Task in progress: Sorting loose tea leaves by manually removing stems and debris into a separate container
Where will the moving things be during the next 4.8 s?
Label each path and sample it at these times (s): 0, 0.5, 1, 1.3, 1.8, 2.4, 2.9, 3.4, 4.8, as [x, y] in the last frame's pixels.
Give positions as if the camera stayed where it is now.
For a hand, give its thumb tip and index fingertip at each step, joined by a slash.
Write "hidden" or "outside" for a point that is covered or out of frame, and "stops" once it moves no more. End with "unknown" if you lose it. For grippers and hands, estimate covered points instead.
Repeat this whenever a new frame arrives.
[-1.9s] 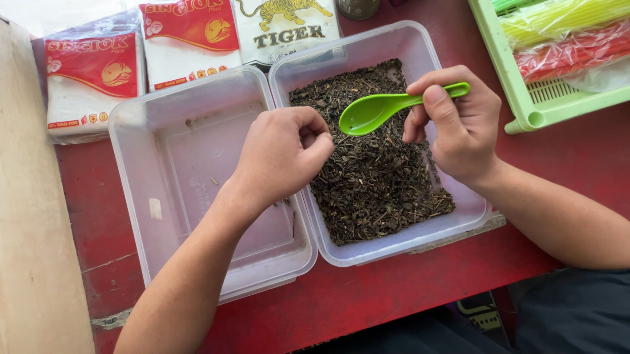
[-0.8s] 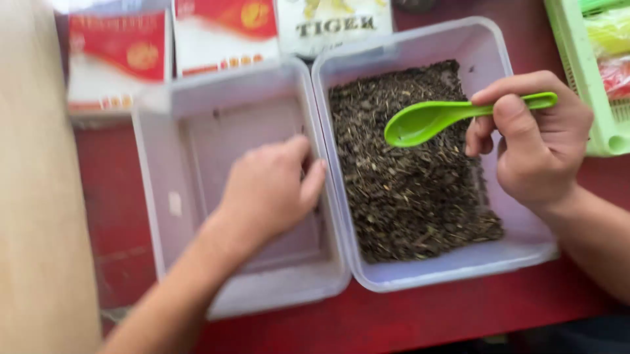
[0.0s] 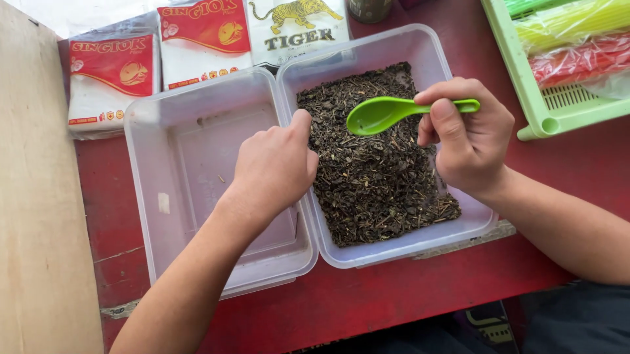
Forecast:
green plastic spoon: [402, 108] [429, 129] [418, 125] [412, 109] [407, 125] [399, 118] [387, 117] [379, 98] [381, 78]
left hand: [300, 155]/[296, 142] [302, 156]/[300, 143] [302, 155]/[301, 136] [303, 156]/[300, 139] [303, 156]/[299, 142] [308, 141]/[317, 126] [351, 148]/[335, 154] [331, 136]/[327, 147] [319, 127]/[318, 134]
right hand: [440, 100]/[423, 100] [446, 96]/[441, 106] [433, 85]/[425, 101] [422, 85]/[423, 91] [420, 105]/[420, 110] [415, 73]/[410, 95] [411, 77]/[404, 95] [406, 115]/[393, 99] [398, 93]/[389, 80]

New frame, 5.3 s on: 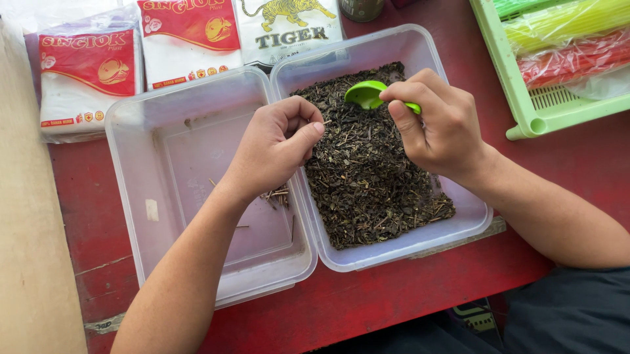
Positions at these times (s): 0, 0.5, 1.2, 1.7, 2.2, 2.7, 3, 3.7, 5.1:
green plastic spoon: [379, 94] [407, 94] [403, 111] [390, 73] [382, 86] [399, 122] [404, 115] [399, 109] [404, 97]
right hand: [394, 101]/[386, 97] [434, 105]/[419, 95] [423, 105]/[414, 108] [405, 84]/[397, 76] [397, 91]/[387, 85] [429, 134]/[409, 123] [431, 116]/[414, 111] [418, 95]/[412, 101] [423, 101]/[416, 98]

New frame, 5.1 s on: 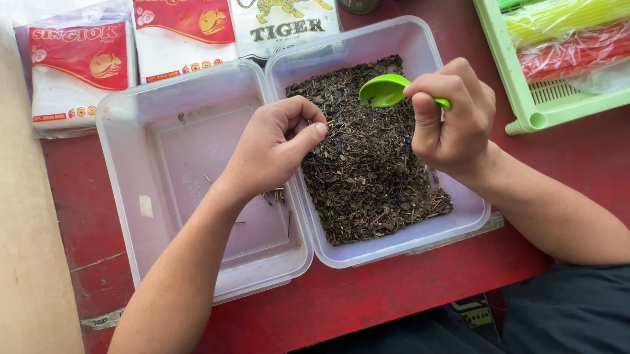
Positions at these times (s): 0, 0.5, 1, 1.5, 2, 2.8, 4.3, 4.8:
green plastic spoon: [401, 90] [389, 96] [388, 99] [386, 98] [400, 88] [401, 88] [395, 95] [396, 97]
left hand: [322, 127]/[322, 134] [323, 127]/[323, 134] [324, 128]/[324, 134] [323, 128]/[323, 135] [321, 130]/[323, 135] [326, 129]/[327, 132] [337, 129]/[321, 137] [348, 125]/[338, 134]
right hand: [420, 94]/[413, 91] [417, 87]/[405, 90] [417, 83]/[403, 90] [418, 67]/[406, 81] [444, 51]/[427, 68] [443, 55]/[424, 72] [444, 64]/[414, 78] [446, 73]/[414, 83]

